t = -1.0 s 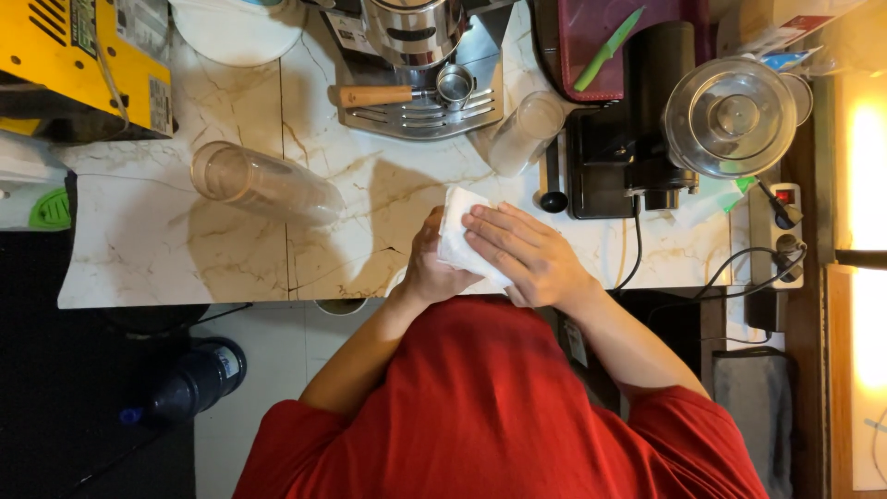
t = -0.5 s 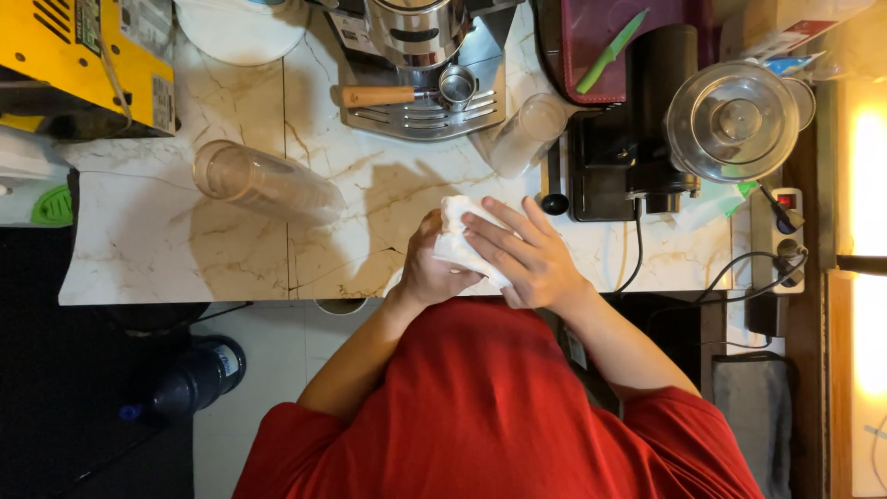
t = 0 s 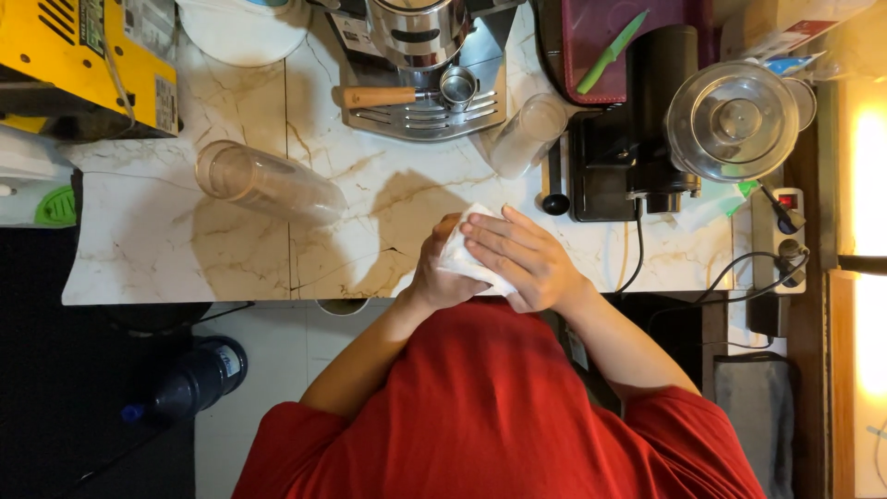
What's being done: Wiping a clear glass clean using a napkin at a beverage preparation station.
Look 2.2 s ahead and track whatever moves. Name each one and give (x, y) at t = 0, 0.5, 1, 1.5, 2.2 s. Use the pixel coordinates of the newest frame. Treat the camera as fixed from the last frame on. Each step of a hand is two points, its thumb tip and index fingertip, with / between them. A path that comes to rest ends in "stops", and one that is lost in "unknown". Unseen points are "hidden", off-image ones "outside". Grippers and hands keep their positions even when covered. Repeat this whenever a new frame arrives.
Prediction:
left hand: (494, 274)/(467, 229) (496, 269)/(469, 223) (497, 274)/(466, 223) (492, 279)/(479, 244) (493, 278)/(466, 225)

